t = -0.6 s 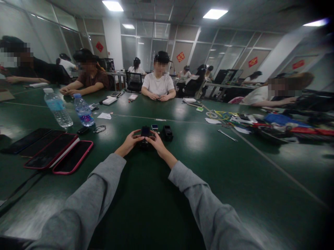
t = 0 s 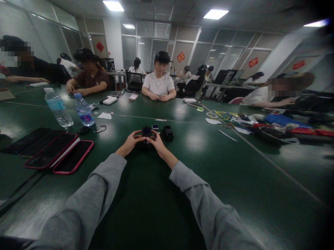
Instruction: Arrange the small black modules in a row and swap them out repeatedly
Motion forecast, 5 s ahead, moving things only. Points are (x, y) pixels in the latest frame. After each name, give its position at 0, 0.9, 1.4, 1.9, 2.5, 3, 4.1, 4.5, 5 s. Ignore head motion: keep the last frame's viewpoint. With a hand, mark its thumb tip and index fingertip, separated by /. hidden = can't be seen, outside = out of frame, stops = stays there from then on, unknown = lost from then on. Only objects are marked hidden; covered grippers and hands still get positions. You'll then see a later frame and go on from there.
left hand: (145, 138)/(142, 131) (144, 138)/(142, 130) (144, 139)/(142, 131) (144, 137)/(142, 131) (144, 137)/(142, 131) (144, 137)/(141, 132) (140, 132)/(139, 134) (139, 132)/(137, 127) (146, 142)/(146, 132)
right hand: (147, 138)/(151, 130) (147, 138)/(150, 131) (146, 139)/(149, 132) (146, 139)/(149, 132) (145, 139)/(148, 132) (144, 140)/(147, 132) (140, 147)/(142, 133) (142, 147)/(141, 135) (152, 142)/(150, 138)

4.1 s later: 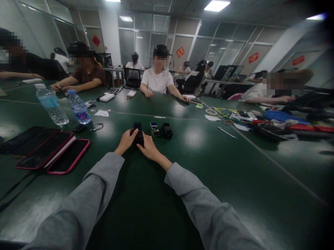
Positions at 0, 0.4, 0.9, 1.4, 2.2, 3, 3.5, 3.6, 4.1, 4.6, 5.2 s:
black plastic module housing: (138, 133) (138, 134) (139, 132) (127, 124) stops
left hand: (138, 130)/(137, 131) (137, 130)/(135, 125) (144, 140)/(144, 129) (130, 130)/(130, 121) (136, 136)/(141, 136) (130, 131)/(132, 129) (139, 137)/(143, 131) (139, 136)/(143, 130) (139, 136)/(142, 131) (138, 134)/(141, 131) (136, 132)/(139, 130)
right hand: (138, 145)/(140, 131) (140, 145)/(140, 133) (150, 140)/(148, 136) (150, 139)/(147, 136) (149, 139)/(147, 136) (158, 133)/(157, 129) (153, 136)/(151, 129) (153, 136)/(152, 129) (154, 136)/(152, 130) (157, 132)/(156, 127) (166, 132)/(166, 127)

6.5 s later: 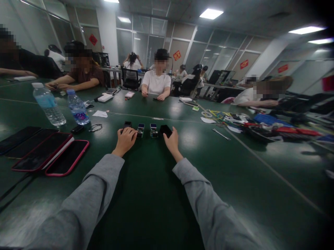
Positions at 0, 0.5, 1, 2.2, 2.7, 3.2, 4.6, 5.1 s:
black plastic module housing: (166, 132) (206, 152) (281, 190) stops

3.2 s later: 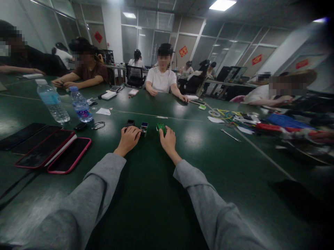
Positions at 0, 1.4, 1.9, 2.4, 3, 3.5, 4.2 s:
black plastic module housing: (297, 199) (297, 199) (297, 199) (268, 186) (162, 167) (129, 166) (124, 163)
green circuit board with display: (161, 129) hidden hidden (277, 183) (162, 161) (124, 161) (116, 160)

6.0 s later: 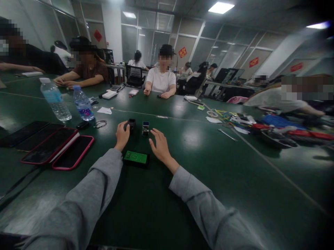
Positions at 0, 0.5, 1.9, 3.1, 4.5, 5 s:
black plastic module housing: (131, 126) (133, 128) (139, 134) (152, 142) hidden hidden
green circuit board with display: (146, 129) (148, 131) (294, 196) (294, 196) (294, 196) hidden
left hand: (128, 125)/(128, 121) (135, 129)/(133, 121) (132, 128)/(136, 126) (140, 134)/(141, 131) stops
right hand: (150, 140)/(150, 131) (148, 140)/(149, 136) (257, 170)/(260, 160) (153, 147)/(152, 137) unknown

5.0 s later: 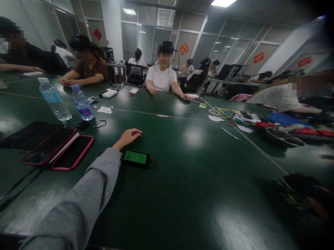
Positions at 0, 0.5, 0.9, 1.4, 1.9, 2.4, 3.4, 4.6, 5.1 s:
black plastic module housing: hidden (267, 177) (152, 144) (135, 143) (135, 143) (145, 138) (146, 138) (141, 140) (142, 140)
black plastic module housing: (136, 164) (136, 164) (136, 164) (136, 164) (136, 164) (136, 164) (127, 162) (162, 142) (151, 145)
green circuit board with display: (135, 158) (135, 158) (135, 158) (135, 158) (135, 158) (135, 158) (127, 157) (164, 138) (152, 140)
left hand: (139, 135)/(141, 133) (139, 134)/(141, 133) (136, 126)/(139, 127) (135, 124)/(139, 128) (133, 124)/(136, 127) (138, 128)/(139, 129) stops

